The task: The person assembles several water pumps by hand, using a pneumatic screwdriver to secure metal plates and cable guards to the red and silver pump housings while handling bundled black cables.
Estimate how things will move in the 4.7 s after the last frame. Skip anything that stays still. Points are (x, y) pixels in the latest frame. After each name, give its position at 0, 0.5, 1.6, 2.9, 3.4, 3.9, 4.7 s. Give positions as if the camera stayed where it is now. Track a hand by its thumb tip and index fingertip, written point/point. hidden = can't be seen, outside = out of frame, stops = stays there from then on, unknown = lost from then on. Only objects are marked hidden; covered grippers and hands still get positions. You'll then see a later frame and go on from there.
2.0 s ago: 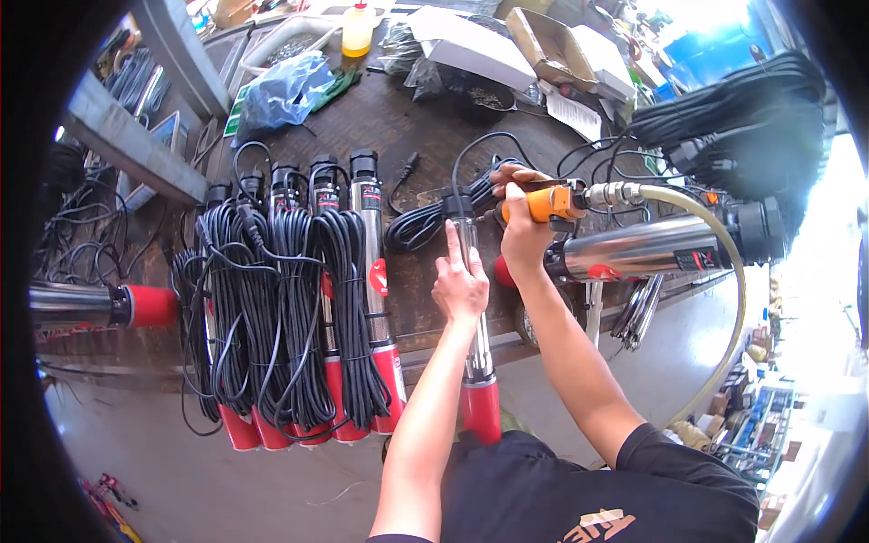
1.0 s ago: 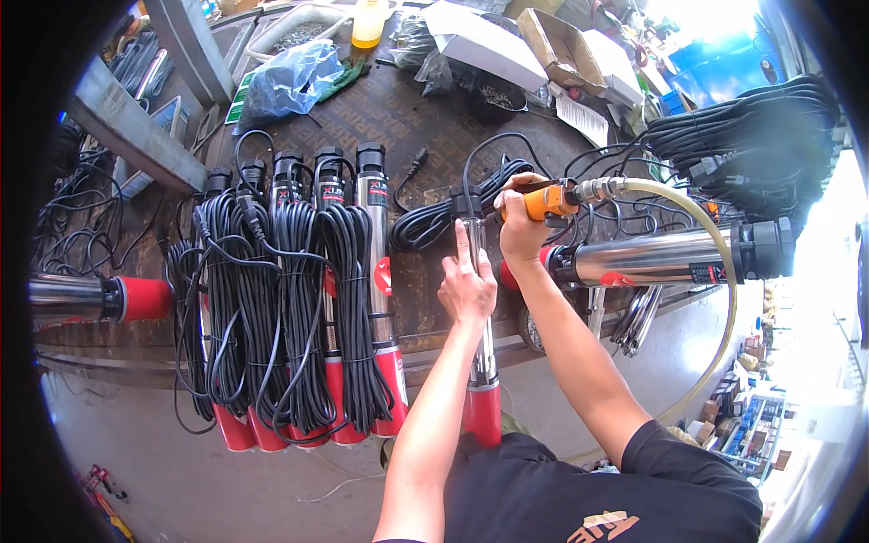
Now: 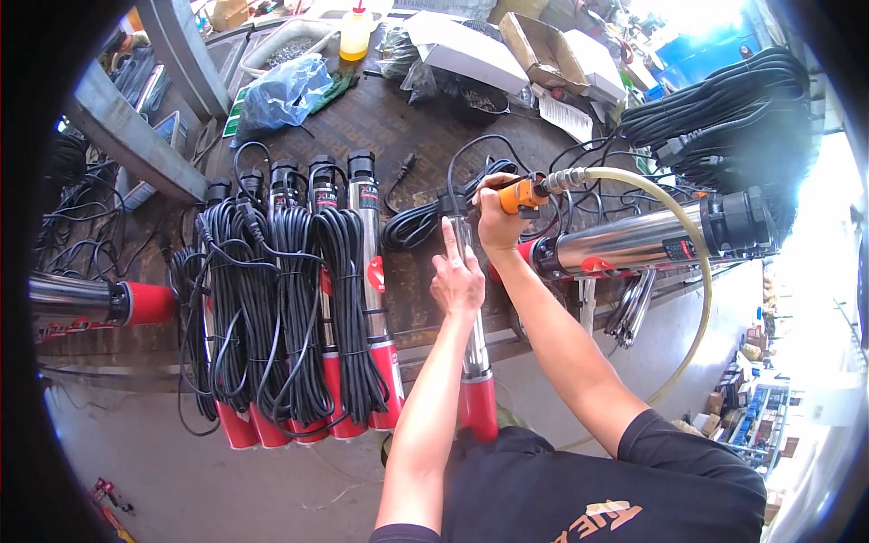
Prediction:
orange pneumatic screwdriver: (521, 195) (519, 200) (519, 194) (646, 411) (640, 410) (644, 401) (614, 409)
left hand: (468, 252)/(442, 222) (475, 250)/(451, 222) (483, 248)/(443, 234) (537, 312)/(533, 313) (537, 304)/(530, 305) (536, 341)/(540, 346) (504, 372)/(514, 377)
right hand: (482, 187)/(487, 179) (481, 194)/(487, 176) (479, 190)/(485, 180) (626, 384)/(636, 379) (633, 385)/(641, 380) (627, 380)/(639, 375) (583, 401)/(590, 388)

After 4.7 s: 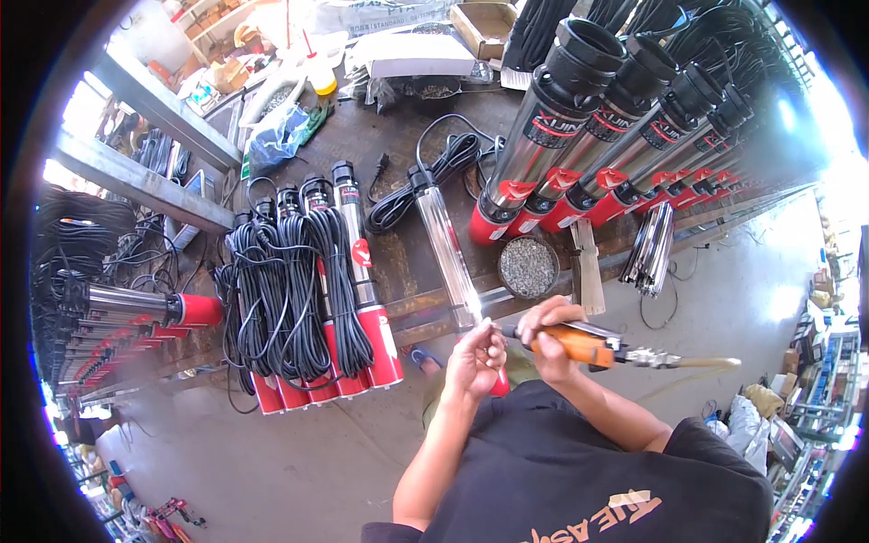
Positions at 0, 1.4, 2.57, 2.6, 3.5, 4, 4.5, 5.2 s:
orange pneumatic screwdriver: (581, 345) (506, 285) (551, 317) (548, 319) (516, 299) (508, 289) (529, 298) (537, 279)
red and silver pump: (455, 271) (454, 278) (449, 282) (449, 282) (451, 283) (450, 284) (445, 287) (426, 279)
left hand: (481, 323)/(492, 327) (457, 316)/(451, 316) (464, 315)/(471, 317) (463, 314)/(470, 317) (459, 318)/(458, 330) (459, 312)/(456, 327) (447, 312)/(442, 327) (457, 321)/(416, 320)
right hand: (539, 336)/(546, 321) (472, 286)/(475, 279) (522, 310)/(528, 295) (516, 312)/(522, 297) (480, 296)/(486, 288) (479, 285)/(483, 279) (509, 289)/(507, 278) (445, 223)/(439, 223)

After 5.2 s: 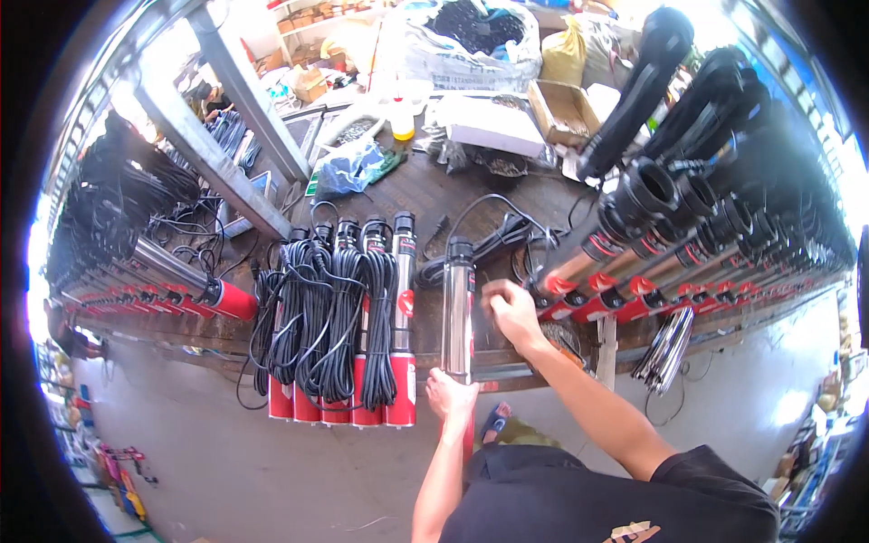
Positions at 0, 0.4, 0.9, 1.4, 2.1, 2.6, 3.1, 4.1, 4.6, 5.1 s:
red and silver pump: (459, 339) (452, 330) (453, 312) (444, 311) (423, 305) (435, 319) (444, 333) stops
bundled black cable: (489, 244) (497, 242) (477, 204) (353, 194) (450, 315) (423, 322) stops
stack of flat metal plates: (607, 350) (607, 350) (607, 350) (607, 350) (607, 350) (607, 350) (607, 350) (595, 351) (622, 386) (643, 385)
left hand: (477, 383)/(440, 374) (479, 377)/(447, 371) (473, 340)/(439, 330) (455, 319)/(439, 310) (449, 313)/(456, 298) (313, 382)/(310, 375) (425, 333)/(428, 334) (586, 341)/(584, 337) (633, 330)/(627, 315) (653, 338)/(649, 334)
right hand: (491, 295)/(485, 293) (502, 258)/(484, 238) (471, 200)/(475, 200) (408, 215)/(380, 193) (514, 230)/(413, 214) (417, 315)/(446, 288) (517, 356)/(526, 350) (584, 386)/(592, 384) (612, 422)/(599, 415) (620, 422)/(610, 421)

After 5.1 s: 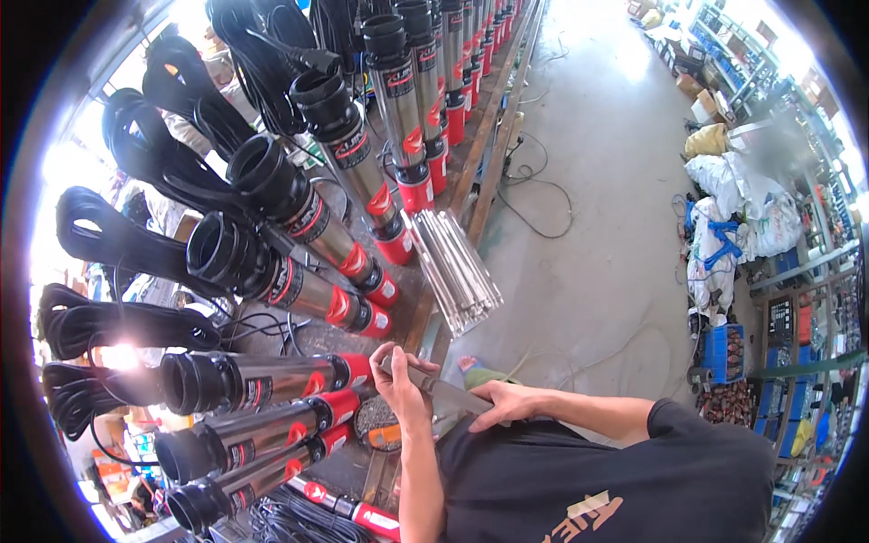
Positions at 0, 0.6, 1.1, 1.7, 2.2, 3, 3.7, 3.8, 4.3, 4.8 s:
orange pneumatic screwdriver: (386, 436) (386, 436) (386, 436) (408, 357) (403, 364) (394, 378) stops
round dish of screws: (379, 424) (379, 424) (397, 394) (405, 352) stops
stack of flat metal plates: (443, 390) (481, 172) (478, 176) (481, 185) stops
red and silver pump: (262, 478) (262, 478) (262, 478) (262, 478) (243, 490) (252, 486) (236, 485) (241, 483) (245, 513) (249, 516)
red and silver pump: (262, 434) (262, 434) (262, 434) (262, 434) (262, 434) (262, 434) (244, 434) (246, 438) (255, 412) (268, 419)
red and silver pump: (265, 380) (265, 380) (265, 380) (265, 380) (265, 380) (237, 372) (180, 450) stops
left hand: (396, 351)/(394, 344) (382, 451)/(369, 458) (416, 412)/(397, 419) (437, 381)/(426, 377) (187, 479)/(181, 466) (201, 456)/(158, 416) (181, 483)/(173, 469) (184, 482)/(183, 478) (188, 522)/(187, 519) (191, 537)/(189, 531)
right hand: (471, 429)/(475, 416) (500, 203)/(507, 192) (495, 214)/(505, 191) (433, 375)/(404, 328) (299, 471)/(263, 462) (152, 324)/(147, 309) (178, 474)/(160, 433) (192, 486)/(170, 446) (179, 432)/(175, 408) (207, 450)/(188, 426)

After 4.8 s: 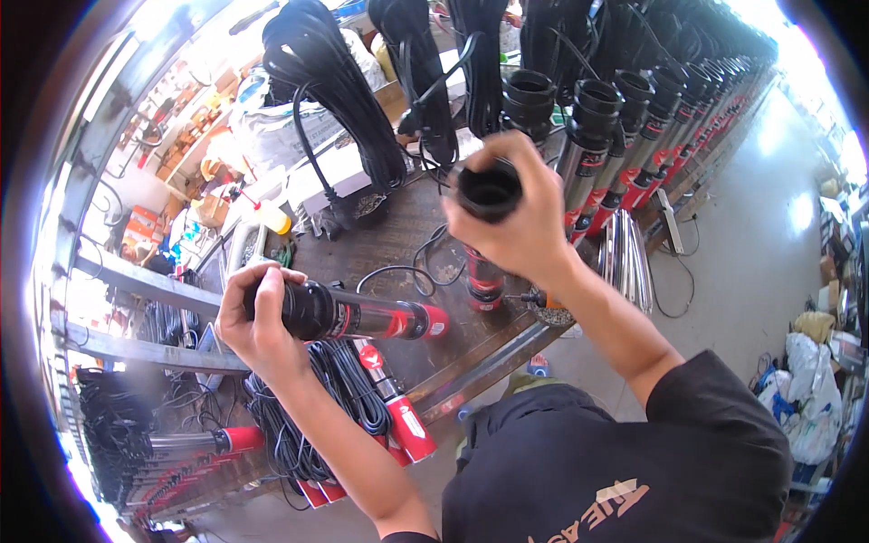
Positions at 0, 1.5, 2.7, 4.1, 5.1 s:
red and silver pump: (346, 314) (395, 455) (364, 425) (358, 419) (536, 396)
red and silver pump: (486, 238) (496, 211) stops
bundled black cable: (339, 95) (344, 42) (308, 250) (416, 289) (416, 289)
left hand: (269, 275)/(273, 268) (431, 539)/(420, 530) (379, 538)/(366, 522) (254, 504)/(265, 496) (611, 522)/(599, 488)
right hand: (449, 201)/(478, 162) (329, 105)/(347, 67) (292, 316)/(276, 286) (466, 333)/(466, 329) (612, 275)/(610, 276)

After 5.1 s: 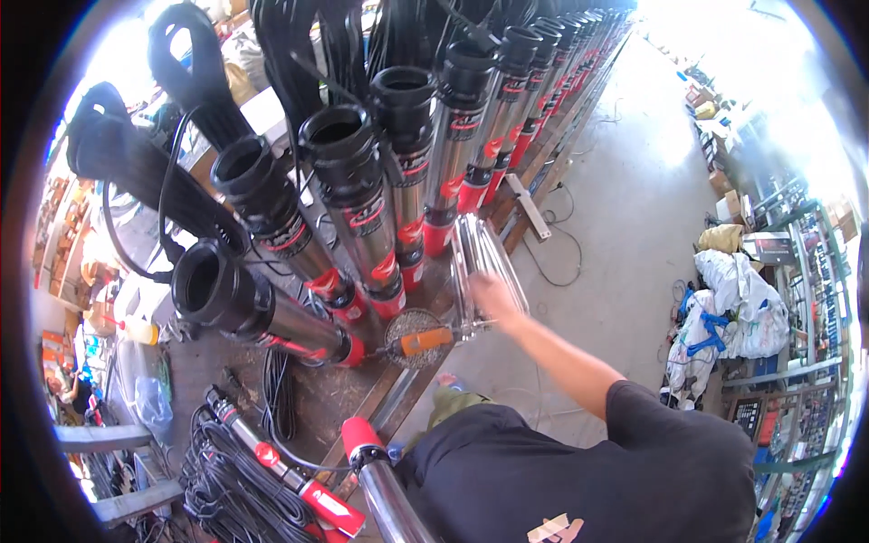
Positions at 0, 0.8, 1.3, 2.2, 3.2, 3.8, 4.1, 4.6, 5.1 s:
red and silver pump: (390, 500) (388, 500) (416, 515) (417, 519) (428, 520) (417, 518) (422, 519) (422, 510) (419, 522)
perforated metal plate: hidden (544, 190) (287, 444) (361, 462) (355, 461) (367, 464) (367, 462) (365, 461) hidden
left hand: outside (363, 444)/(353, 428) (330, 437)/(301, 416) (361, 492)/(353, 469) (352, 485)/(348, 470) (380, 491)/(355, 470) (379, 488)/(354, 470) (382, 484)/(354, 469) (396, 492)/(361, 481)
right hand: (470, 293)/(468, 293) (540, 222)/(550, 222) (344, 437)/(325, 413) (385, 452)/(361, 440) (315, 437)/(306, 428) (405, 465)/(373, 456) (417, 456)/(398, 453) (414, 453)/(400, 450) (405, 469)/(347, 488)

